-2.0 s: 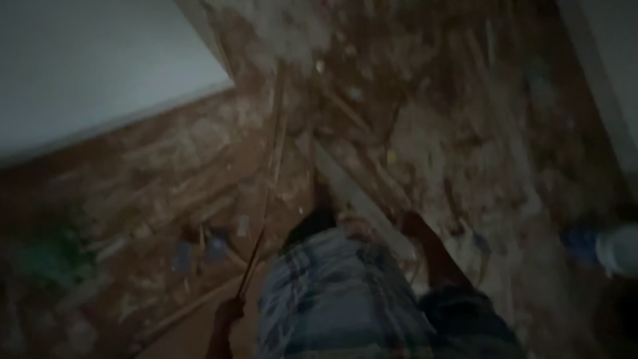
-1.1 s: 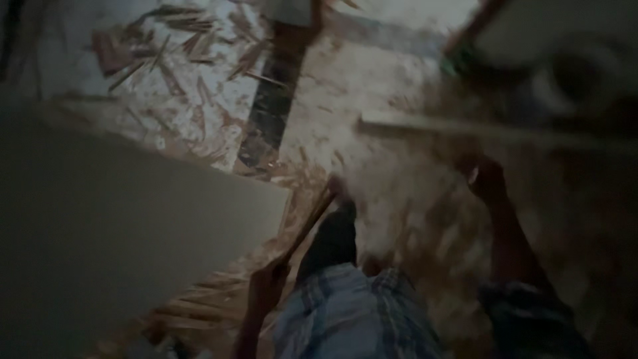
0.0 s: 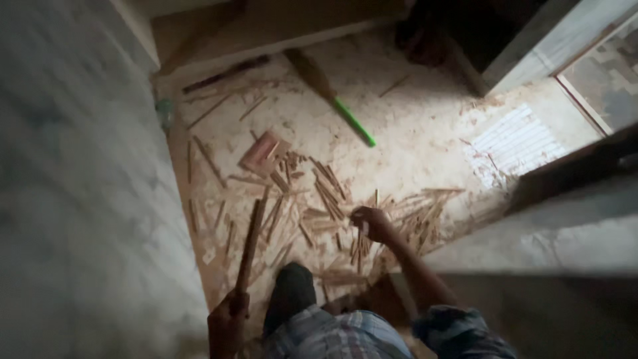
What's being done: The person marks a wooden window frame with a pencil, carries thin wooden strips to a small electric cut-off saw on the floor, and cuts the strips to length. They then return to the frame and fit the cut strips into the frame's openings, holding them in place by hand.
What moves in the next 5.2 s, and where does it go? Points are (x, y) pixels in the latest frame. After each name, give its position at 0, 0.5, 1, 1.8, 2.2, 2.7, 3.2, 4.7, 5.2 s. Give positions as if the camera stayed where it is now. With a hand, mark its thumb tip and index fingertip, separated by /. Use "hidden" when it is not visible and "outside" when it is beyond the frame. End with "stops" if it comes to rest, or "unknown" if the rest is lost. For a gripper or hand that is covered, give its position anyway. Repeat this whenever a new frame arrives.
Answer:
short dark wooden strip: (247, 254) (288, 68) outside outside outside outside outside stops
short light wooden strip: (254, 249) (329, 61) outside outside outside outside hidden hidden hidden
red and white pen: (365, 228) (348, 86) outside outside outside outside outside outside outside
left hand: (245, 292)/(244, 292) (297, 102)/(305, 102) outside outside outside outside outside outside outside
right hand: (349, 221)/(346, 212) (326, 69)/(316, 72) outside outside outside outside outside outside unknown

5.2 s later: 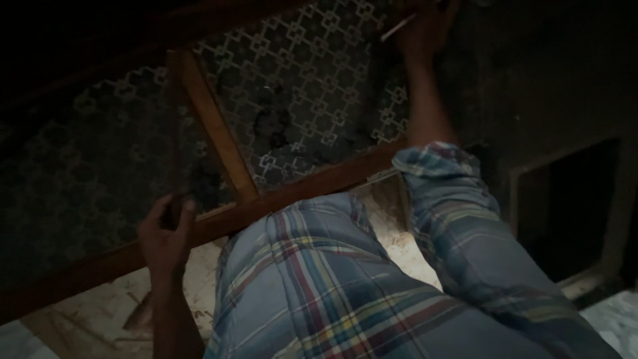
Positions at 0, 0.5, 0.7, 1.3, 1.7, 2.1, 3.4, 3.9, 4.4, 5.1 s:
short dark wooden strip: (175, 140) (174, 143) (173, 144) (177, 145) (193, 134) (196, 143) (185, 170) hidden hidden (180, 156)
short light wooden strip: hidden hidden hidden hidden hidden hidden (372, 38) (224, 151) (197, 184) (183, 180)
red and white pen: (424, 33) (453, 41) (444, 86) (435, 129) (433, 132) (423, 134) (406, 83) (289, 139) (267, 156) (250, 154)
left hand: (192, 201)/(184, 199) (194, 204)/(187, 204) (190, 202)/(188, 203) (194, 203)/(188, 194) (207, 200)/(200, 201) (212, 197)/(201, 211) (203, 203)/(195, 198) unknown

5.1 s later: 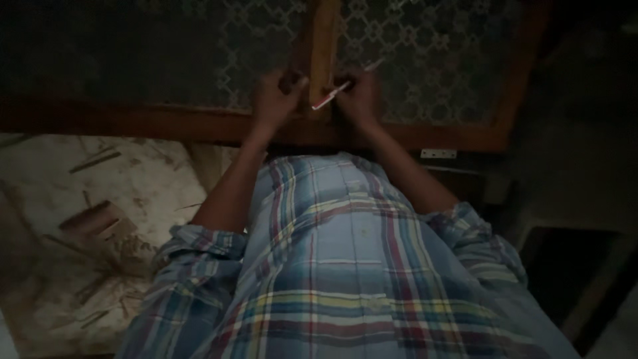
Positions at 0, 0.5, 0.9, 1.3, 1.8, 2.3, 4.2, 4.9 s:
short dark wooden strip: (301, 45) (366, 36) (492, 59) (483, 67) (479, 70) (476, 73) (323, 62) (310, 83)
short light wooden strip: (336, 50) (357, 30) (357, 30) (357, 30) (357, 30) (348, 39) (246, 114) (280, 113)
red and white pen: (346, 85) (369, 82) (487, 62) (487, 74) (478, 85) (490, 76) (340, 48) (341, 70)
left hand: (316, 69)/(307, 65) (335, 90)/(336, 87) (345, 96)/(338, 76) (314, 91)/(304, 70) (305, 100)/(298, 82) (297, 104)/(279, 92) (255, 161)/(249, 149) (264, 146)/(257, 129)
right hand: (318, 82)/(331, 73) (359, 68)/(359, 54) (473, 50)/(483, 31) (491, 51)/(569, 19) (483, 76)/(516, 60) (478, 69)/(485, 67) (319, 32)/(329, 17) (333, 61)/(335, 56)

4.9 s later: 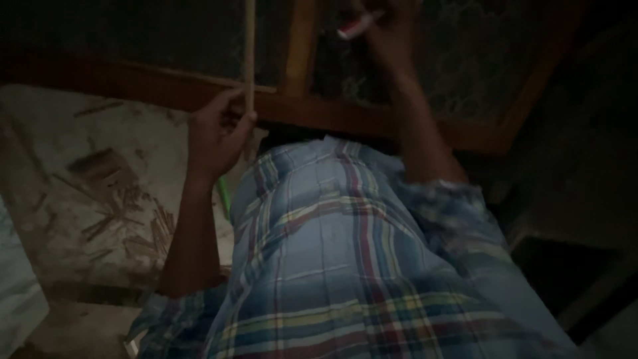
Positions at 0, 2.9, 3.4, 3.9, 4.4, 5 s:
short light wooden strip: (249, 70) (440, 98) (450, 66) (456, 71) (293, 46) (386, 55)
red and white pen: (367, 21) (429, 162) (430, 149) (489, 147) (366, 148) (396, 148)
right hand: (358, 7)/outside (419, 149)/(425, 143) (425, 140)/(424, 135) (478, 144)/(475, 139) (347, 151)/(350, 133) (384, 143)/(391, 130)

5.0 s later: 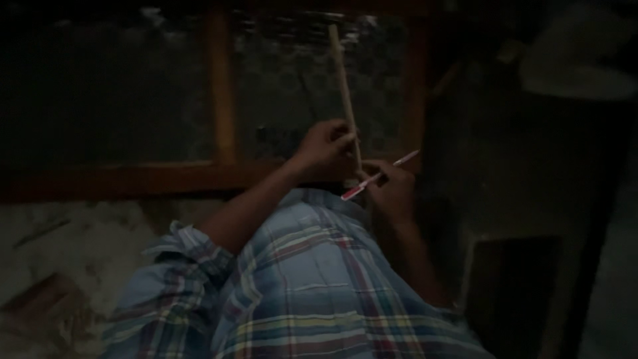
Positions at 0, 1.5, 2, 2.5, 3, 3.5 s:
short light wooden strip: (346, 103) (416, 95) stops
red and white pen: (379, 176) (423, 137) (427, 153) (448, 160) (441, 140) (348, 175)
long thin wooden strip: hidden hidden hidden hidden (202, 30) (290, 108)
long thin wooden strip: hidden hidden hidden hidden (127, 8) (225, 189)
left hand: (354, 134)/(355, 127) (177, 74)/(167, 62) unknown
right hand: (367, 174)/(369, 161) (418, 132)/(424, 125) (423, 138)/(431, 129) (448, 145)/(451, 140) (431, 129)/(434, 126) (291, 183)/(305, 156)

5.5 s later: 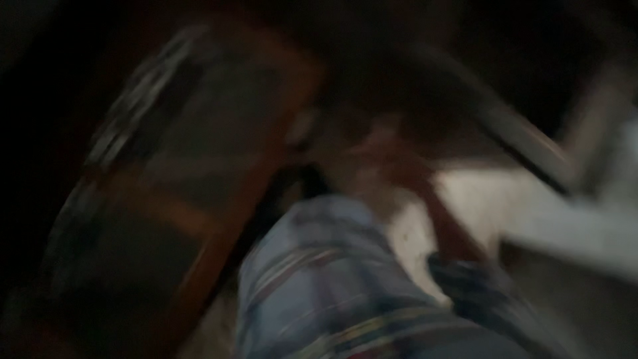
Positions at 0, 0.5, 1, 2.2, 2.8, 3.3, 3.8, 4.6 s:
red and white pen: hidden (371, 66) (307, 36) (284, 72) (268, 76) (265, 78) (251, 79) (252, 89)
long thin wooden strip: hidden (303, 117) (248, 110) (240, 152) (240, 159) (243, 166) stops
right hand: (365, 163)/(358, 148) (365, 77)/(350, 63) (319, 59)/(300, 56) (284, 83)/(269, 86) (264, 90)/(264, 85) (258, 100)/(261, 89) (250, 94)/(243, 78) (251, 83)/(252, 75)

